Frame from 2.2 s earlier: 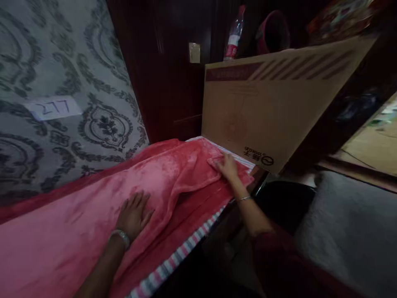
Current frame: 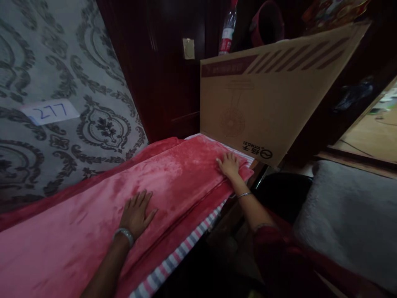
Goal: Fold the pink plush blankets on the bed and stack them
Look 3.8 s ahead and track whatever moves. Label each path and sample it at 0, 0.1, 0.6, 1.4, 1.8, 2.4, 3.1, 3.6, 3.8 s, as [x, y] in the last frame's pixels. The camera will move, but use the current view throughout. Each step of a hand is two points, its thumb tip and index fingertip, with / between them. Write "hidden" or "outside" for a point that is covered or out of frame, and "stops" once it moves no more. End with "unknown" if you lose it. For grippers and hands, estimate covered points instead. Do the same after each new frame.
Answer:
pink plush blanket: [119, 200] [121, 195] [151, 180] [180, 172] [176, 174] [170, 180] [143, 203] [123, 232] [127, 230]
left hand: [154, 208]/[151, 193] [153, 210]/[150, 195] [183, 146]/[182, 145] [199, 131]/[197, 132] [198, 133]/[195, 134] [201, 146]/[201, 141] [173, 165]/[172, 159] [108, 186]/[108, 183] [101, 184]/[102, 192]

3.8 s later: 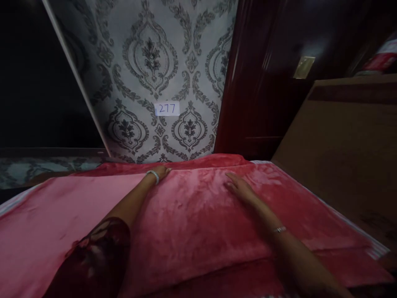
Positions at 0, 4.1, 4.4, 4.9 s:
pink plush blanket: [174, 219] [193, 196] stops
left hand: [172, 169]/[168, 175] [203, 166]/[201, 171] stops

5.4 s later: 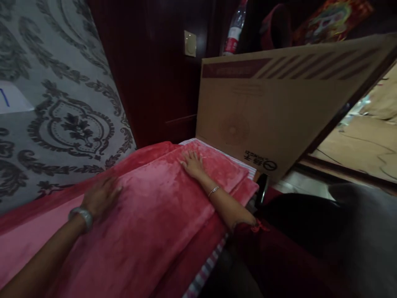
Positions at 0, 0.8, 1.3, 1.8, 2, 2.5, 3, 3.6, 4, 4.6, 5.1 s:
pink plush blanket: [112, 223] [75, 266] [80, 253] [58, 297] outside outside outside outside outside outside outside
right hand: [181, 160]/[184, 152] [237, 176]/[238, 172] [242, 173]/[242, 168] [238, 177]/[239, 168] [208, 195]/[209, 177] [202, 213]/[202, 197] [175, 234]/[173, 209] [125, 295]/[120, 267] outside outside outside

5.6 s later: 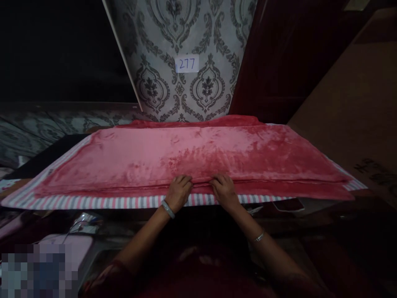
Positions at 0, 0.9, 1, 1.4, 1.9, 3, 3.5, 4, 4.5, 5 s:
pink plush blanket: [192, 154] [188, 153] [187, 152] [188, 151] [189, 150] [196, 141] [197, 140] [197, 140] [197, 140] [188, 158]
left hand: [192, 185]/[193, 186] [190, 181]/[191, 182] [191, 181]/[192, 182] [193, 179]/[195, 181] [200, 177]/[202, 176] [229, 166]/[230, 155] [228, 166]/[229, 154] [231, 168]/[231, 155] [216, 167]/[215, 154] [130, 184]/[133, 185]
right hand: [213, 182]/[208, 182] [231, 175]/[227, 174] [239, 176]/[234, 171] [258, 177]/[252, 176] [265, 176]/[259, 169] [265, 159]/[271, 153] [299, 157]/[313, 155] [304, 155]/[315, 153] [260, 164]/[266, 156] [254, 166]/[252, 158]

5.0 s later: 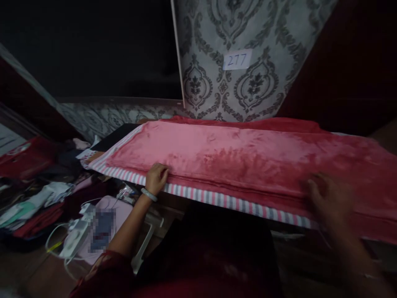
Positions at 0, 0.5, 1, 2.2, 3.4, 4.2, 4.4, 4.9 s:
pink plush blanket: [223, 156] [220, 157] [222, 157] [217, 152] [214, 153] [217, 156] [218, 155] [220, 155]
left hand: [169, 170]/[171, 171] [165, 176]/[167, 175] [165, 174]/[166, 175] [139, 173]/[143, 174] [119, 173]/[122, 172] [134, 175]/[137, 175] [151, 176]/[155, 173] [199, 181]/[201, 179]
right hand: [309, 179]/[305, 170] [205, 186]/[198, 183] [196, 179]/[194, 181] [167, 179]/[166, 182] [169, 181]/[167, 183] [180, 181]/[179, 183] [194, 182]/[193, 182] [226, 185]/[224, 182]

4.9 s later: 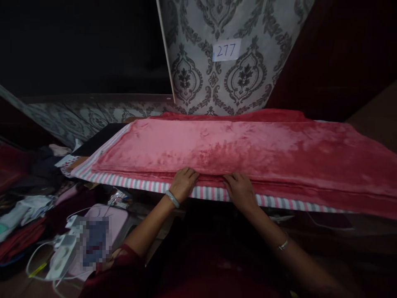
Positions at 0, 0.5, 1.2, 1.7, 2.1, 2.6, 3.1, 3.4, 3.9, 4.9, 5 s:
pink plush blanket: [217, 149] [217, 148] [217, 146] [223, 141] [227, 139] [232, 137] [239, 133] [239, 133] [240, 133] [227, 138] [227, 138]
left hand: [198, 178]/[199, 176] [200, 179]/[201, 179] [228, 175]/[230, 178] [254, 174]/[255, 176] [253, 174]/[256, 177] [297, 176]/[297, 177] [296, 175]/[296, 180] [299, 175]/[307, 173] [301, 178]/[302, 182] [285, 165]/[287, 153] [272, 158]/[271, 145]
right hand: [225, 180]/[223, 177] [230, 180]/[227, 177] [269, 178]/[262, 178] [277, 176]/[271, 173] [314, 180]/[302, 179] [315, 179]/[306, 175] [355, 184]/[339, 179] [366, 183]/[352, 169] [391, 192]/[372, 185] [347, 162]/[361, 155] [316, 159]/[326, 147]

